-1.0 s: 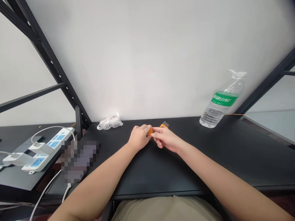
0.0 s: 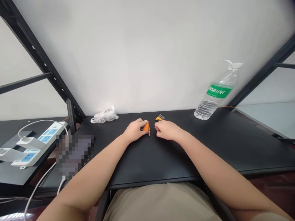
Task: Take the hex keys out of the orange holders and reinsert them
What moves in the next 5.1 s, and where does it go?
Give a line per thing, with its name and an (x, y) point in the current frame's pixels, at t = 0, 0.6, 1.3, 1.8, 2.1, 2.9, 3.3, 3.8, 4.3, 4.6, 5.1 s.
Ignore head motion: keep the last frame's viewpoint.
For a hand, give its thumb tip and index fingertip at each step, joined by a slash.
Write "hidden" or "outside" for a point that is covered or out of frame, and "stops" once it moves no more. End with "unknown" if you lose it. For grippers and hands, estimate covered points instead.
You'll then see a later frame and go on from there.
thin metal hex key: (154, 128) (152, 127) (152, 127) (150, 122) hidden hidden hidden hidden hidden hidden hidden
right hand: (160, 134)/(161, 133) (158, 130)/(157, 130) (156, 128)/(157, 130) (150, 121)/(154, 123) (150, 122)/(146, 122) (162, 129)/(161, 128) (163, 133)/(164, 133) (158, 131)/(155, 129) (159, 132)/(155, 129) (158, 132)/(154, 129) (148, 125)/(150, 125)

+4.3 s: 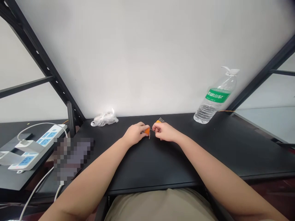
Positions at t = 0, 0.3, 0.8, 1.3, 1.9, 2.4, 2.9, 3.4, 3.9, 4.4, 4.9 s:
orange hex key holder: (147, 131) (147, 131) (147, 131) (144, 130) hidden hidden hidden (139, 123) stops
orange hex key holder: (159, 122) (159, 122) (159, 122) (159, 122) (155, 126) (149, 129) (148, 128) stops
left hand: (147, 135)/(150, 130) (147, 134)/(151, 130) (149, 133)/(151, 133) (144, 129)/(144, 131) (144, 130)/(145, 127) (151, 135)/(151, 123) (148, 129)/(148, 132) (148, 130)/(145, 135) (148, 128)/(146, 134) (147, 128)/(143, 134) (145, 130)/(143, 135)
right hand: (159, 136)/(155, 133) (158, 135)/(154, 133) (148, 128)/(150, 129) (152, 130)/(151, 129) (156, 126)/(155, 126) (153, 125)/(153, 126) (151, 128)/(151, 126) (150, 131)/(149, 131) (150, 130)/(148, 133) (153, 130)/(151, 129) (156, 131)/(152, 130)

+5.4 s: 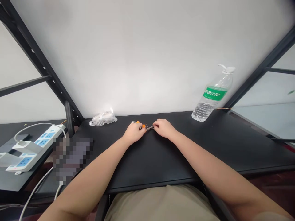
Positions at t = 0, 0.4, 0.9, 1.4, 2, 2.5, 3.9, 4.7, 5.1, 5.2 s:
left hand: (144, 129)/(140, 133) (144, 129)/(141, 134) (142, 129)/(139, 133) (142, 126)/(141, 130) (142, 125)/(141, 129) (147, 127)/(145, 131) (147, 129)/(144, 134) (147, 132)/(143, 135) (145, 134)/(140, 136) (144, 135)/(139, 136)
right hand: (155, 127)/(153, 128) (154, 128)/(153, 128) (157, 129)/(154, 127) (158, 131)/(158, 130) (156, 129)/(154, 128) (150, 127)/(149, 126) (148, 129)/(147, 125) (151, 132)/(149, 131) (153, 132)/(152, 133) (154, 133)/(153, 134)

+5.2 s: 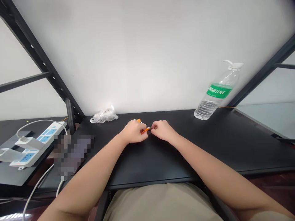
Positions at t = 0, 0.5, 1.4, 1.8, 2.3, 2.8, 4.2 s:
orange hex key holder: (146, 130) (142, 125) stops
bunch of small hex keys: (149, 128) (152, 134) (152, 134) (152, 136) (152, 136) (150, 137) (152, 128)
left hand: (145, 133)/(140, 134) (141, 129)/(137, 131) (141, 129)/(138, 131) (141, 129)/(138, 131) (142, 129)/(138, 131) (142, 129)/(137, 131) (143, 126)/(141, 128)
right hand: (154, 131)/(154, 132) (158, 133)/(159, 134) (158, 133)/(160, 136) (160, 136)/(161, 138) (159, 137)/(159, 136) (157, 138)/(155, 140) (157, 131)/(154, 128)

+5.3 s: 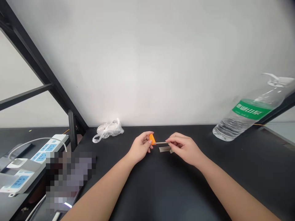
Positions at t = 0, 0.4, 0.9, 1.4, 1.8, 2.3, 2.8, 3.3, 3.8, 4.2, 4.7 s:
orange hex key holder: (152, 139) (151, 138) (156, 143) stops
long metal hex key: (165, 147) (165, 147) (167, 147) (168, 146) (163, 139) (162, 142) (162, 144) hidden hidden hidden hidden
medium metal hex key: hidden hidden hidden hidden hidden hidden hidden hidden (165, 148) (171, 148) (164, 141)
left hand: (153, 141)/(154, 134) (153, 139)/(152, 132) (158, 144)/(158, 138) (158, 145)/(157, 136) (158, 145)/(156, 141) stops
right hand: (171, 144)/(167, 144) (173, 142)/(168, 142) (165, 146)/(162, 147) (177, 148)/(176, 149) (172, 143)/(169, 143) (172, 144)/(166, 145) (172, 145)/(166, 146) (173, 145)/(169, 143) (174, 149)/(173, 148) (178, 149)/(178, 148) (172, 143)/(170, 142)

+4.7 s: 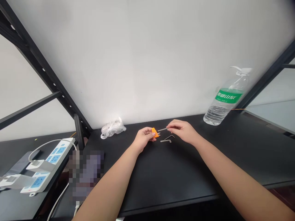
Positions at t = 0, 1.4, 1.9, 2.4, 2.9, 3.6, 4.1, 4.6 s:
slim metal hex key: (170, 136) hidden (170, 135) (163, 132) (161, 134) hidden hidden hidden
right hand: (169, 129)/(168, 130) (164, 134)/(162, 136) (176, 139)/(176, 139) (169, 132)/(166, 134) (164, 136)/(159, 137) (164, 135)/(164, 135) (172, 139)/(171, 141) (177, 142)/(177, 141)

